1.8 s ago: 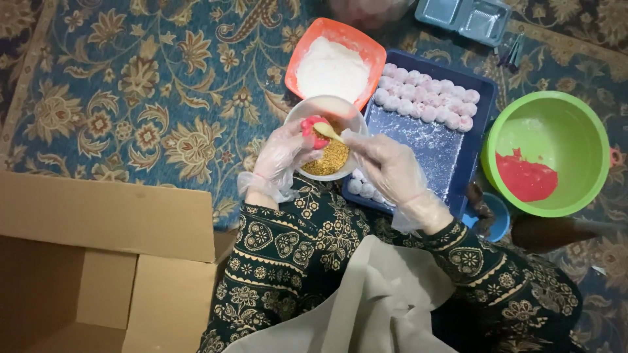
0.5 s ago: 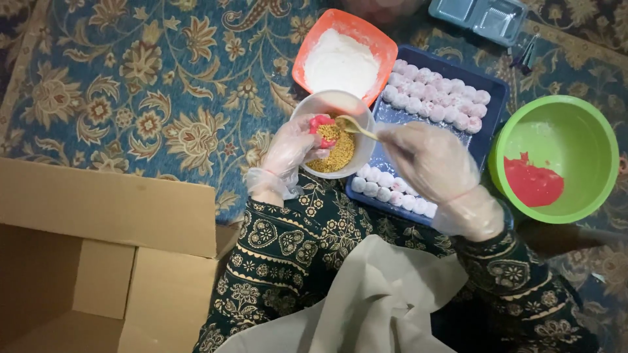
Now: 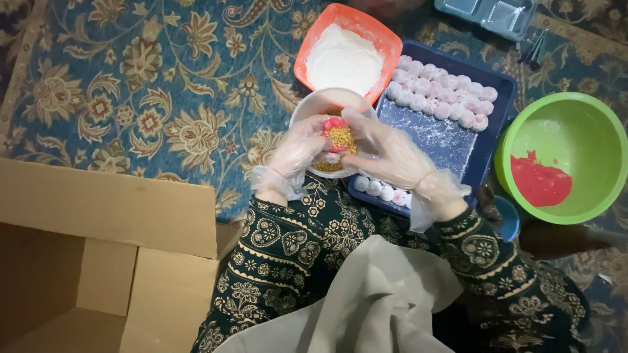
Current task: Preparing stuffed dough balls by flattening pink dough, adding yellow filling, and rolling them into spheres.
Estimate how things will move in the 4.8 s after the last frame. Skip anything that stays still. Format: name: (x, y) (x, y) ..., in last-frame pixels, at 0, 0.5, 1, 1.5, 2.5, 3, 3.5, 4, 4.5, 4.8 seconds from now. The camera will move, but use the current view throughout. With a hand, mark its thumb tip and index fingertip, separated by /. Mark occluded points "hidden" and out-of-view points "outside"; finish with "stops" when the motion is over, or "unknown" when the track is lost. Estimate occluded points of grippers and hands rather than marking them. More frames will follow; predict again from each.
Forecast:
small wooden spoon: (349, 144) (338, 158) stops
pink dough ball: (337, 135) (341, 136) (343, 131) (337, 124) (340, 125) (337, 131) (340, 124) stops
left hand: (334, 144)/(339, 121) (342, 153)/(353, 117) (339, 132)/(342, 122) (342, 118)/(359, 110) (333, 123)/(327, 113) (336, 128)/(331, 120) (323, 110)/(321, 108) (335, 119)/(330, 109) (325, 107)/(333, 96) (337, 122)/(338, 109)
right hand: (342, 160)/(345, 118) (335, 136)/(345, 122) (334, 144)/(342, 118) (326, 144)/(332, 110) (329, 132)/(334, 108) (337, 118)/(336, 115) (345, 115)/(344, 114) (333, 122)/(338, 116) (342, 120)/(338, 111) (330, 127)/(333, 105)

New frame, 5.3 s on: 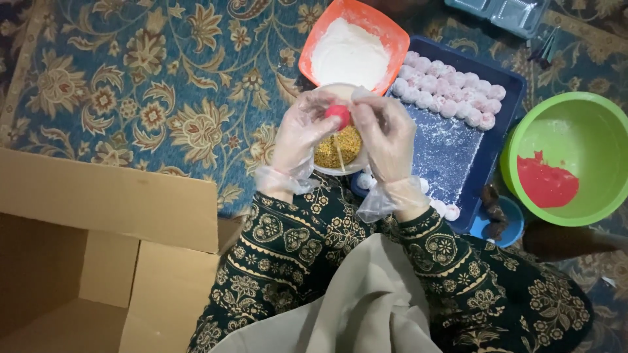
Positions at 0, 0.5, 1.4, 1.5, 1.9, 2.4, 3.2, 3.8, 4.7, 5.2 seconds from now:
pink dough ball: (338, 117) (360, 118) (353, 71) (345, 68) (354, 74) (366, 83) (350, 74) (339, 68) (436, 190) (433, 190)
left hand: (346, 120)/(335, 94) (378, 128)/(353, 70) (313, 28)/(317, 30) (308, 27)/(312, 29) (304, 26)/(309, 27) (310, 30)/(315, 33) (312, 34)/(314, 34) (314, 31)/(314, 35) (357, 49)/(354, 46) (413, 72)/(409, 78)
right hand: (357, 103)/(356, 101) (368, 106)/(358, 101) (366, 79)/(365, 73) (346, 80)/(347, 64) (343, 66)/(346, 65) (380, 82)/(364, 87) (350, 61)/(330, 39) (351, 75)/(347, 73) (437, 200)/(437, 185) (464, 188)/(456, 177)

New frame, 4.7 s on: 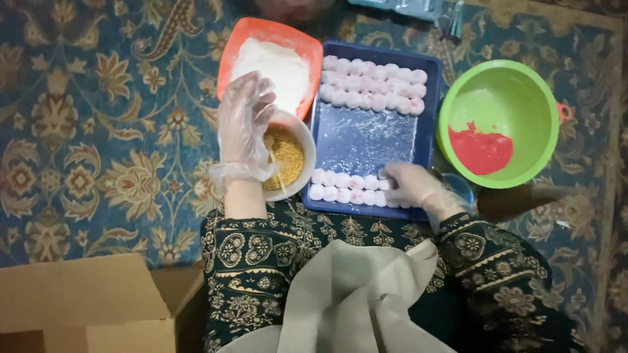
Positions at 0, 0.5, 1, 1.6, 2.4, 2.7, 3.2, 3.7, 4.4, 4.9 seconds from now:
pink dough ball: hidden hidden hidden hidden (535, 127) (509, 113) (478, 94) (447, 123) (402, 158) (407, 153)
large lump of pink dough: (480, 151) (480, 151) (485, 149) (495, 150) (519, 153) (502, 152) (486, 151) (497, 150) (490, 152) (490, 152)
left hand: (250, 81)/(251, 76) (310, 92)/(310, 98) (444, 137)/(436, 135) (472, 101)/(463, 90) (518, 94)/(502, 70) (522, 123)/(515, 116) (498, 94)/(482, 94) (460, 116)/(448, 117) (411, 161)/(400, 156) (411, 143)/(404, 145)
right hand: (385, 196)/(383, 180) (403, 181)/(394, 171) (468, 145)/(465, 125) (451, 142)/(446, 137) (538, 118)/(528, 126) (523, 112)/(554, 95) (483, 122)/(473, 121) (481, 135)/(487, 116) (406, 174)/(417, 143) (425, 153)/(428, 133)

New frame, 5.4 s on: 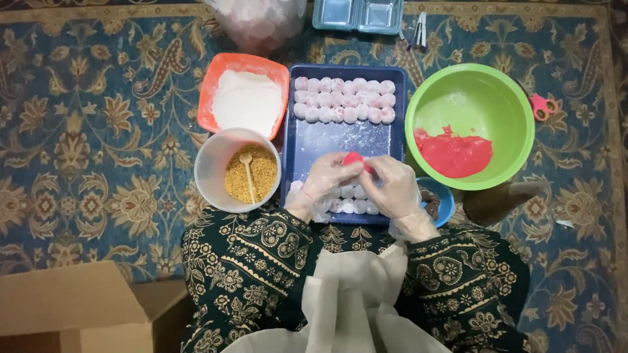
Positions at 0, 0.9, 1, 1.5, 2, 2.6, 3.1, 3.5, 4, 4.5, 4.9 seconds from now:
pink dough ball: (355, 162) (347, 155) (350, 157) (356, 155) (354, 153) (357, 152) (355, 151) (354, 161) (355, 149) (360, 153) (358, 155)
left hand: (370, 167)/(365, 158) (352, 149)/(355, 143) (357, 156)/(358, 140) (357, 149)/(357, 144) (356, 150)/(355, 148) (355, 153)/(362, 152) (347, 138)/(350, 142) (360, 149)/(356, 157) (355, 149)/(357, 148) (354, 158)/(361, 146) (350, 140)/(358, 147)
right hand: (360, 168)/(360, 167) (420, 137)/(424, 128) (388, 153)/(386, 136) (370, 149)/(374, 142) (360, 157)/(365, 142) (354, 155)/(360, 148) (362, 151)/(368, 144) (358, 155)/(362, 153) (378, 139)/(370, 138) (389, 133)/(373, 136) (372, 147)/(372, 146)

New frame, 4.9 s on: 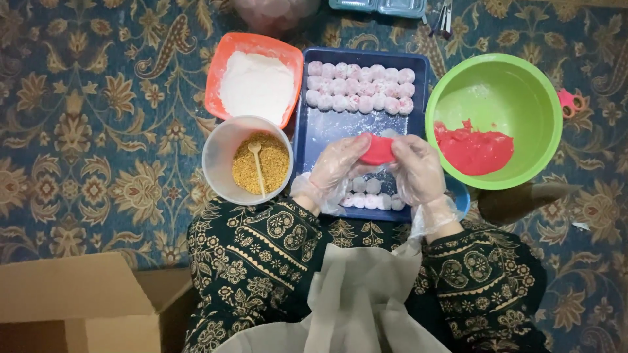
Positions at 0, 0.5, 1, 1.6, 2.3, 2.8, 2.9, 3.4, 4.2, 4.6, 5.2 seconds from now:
small wooden spoon: (258, 167) (258, 167) (248, 170) (236, 173) (264, 139) (265, 160) (265, 164) (265, 181) stops
pink dough ball: (378, 150) (227, 147) (177, 162) (172, 163) (217, 165) (217, 170) (217, 167) (197, 175) (201, 182) (192, 184) (183, 180)
left hand: (371, 134)/(378, 141) (242, 150)/(242, 143) (188, 164)/(183, 155) (182, 166)/(176, 151) (230, 177)/(223, 148) (239, 176)/(237, 145) (240, 172)/(240, 145) (225, 171)/(224, 156) (218, 163)/(226, 163) (212, 164)/(209, 156) (201, 163)/(211, 159)
right hand: (392, 142)/(392, 141) (315, 141)/(312, 130) (277, 151)/(280, 153) (226, 187)/(220, 181) (261, 172)/(257, 160) (215, 173)/(229, 152) (219, 169)/(231, 151) (211, 183)/(212, 157) (213, 167)/(207, 143) (211, 175)/(207, 166) (197, 159)/(207, 148)

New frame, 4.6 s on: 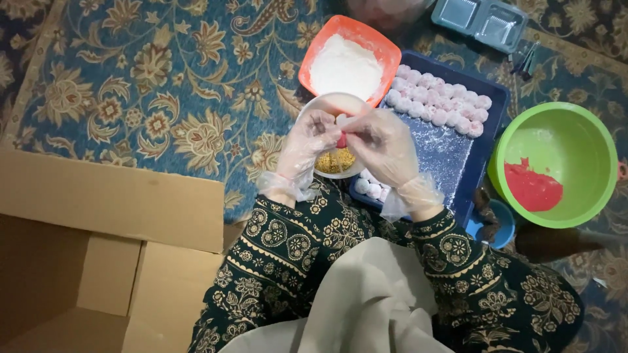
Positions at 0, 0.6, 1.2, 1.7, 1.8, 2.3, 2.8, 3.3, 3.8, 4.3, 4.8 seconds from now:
pink dough ball: (341, 138) (339, 132) (343, 130) (341, 127) (340, 130) (340, 132) (344, 127) (388, 86) (331, 44) (338, 59) (344, 72)
left hand: (343, 128)/(333, 120) (337, 123)/(337, 123) (337, 118)/(334, 114) (337, 119)/(339, 115) (338, 122)/(340, 117) (341, 127)/(343, 118) (350, 132)/(329, 91) (314, 67)/(308, 47) (290, 40)/(303, 28) (284, 39)/(298, 30) (289, 41)/(303, 33)
right hand: (344, 137)/(343, 127) (346, 117)/(352, 110) (348, 119)/(347, 113) (341, 132)/(348, 112) (344, 128)/(348, 118) (345, 126)/(347, 116) (346, 112)/(336, 112) (399, 69)/(394, 69) (363, 79)/(365, 80) (329, 70)/(316, 57) (359, 92)/(355, 91)

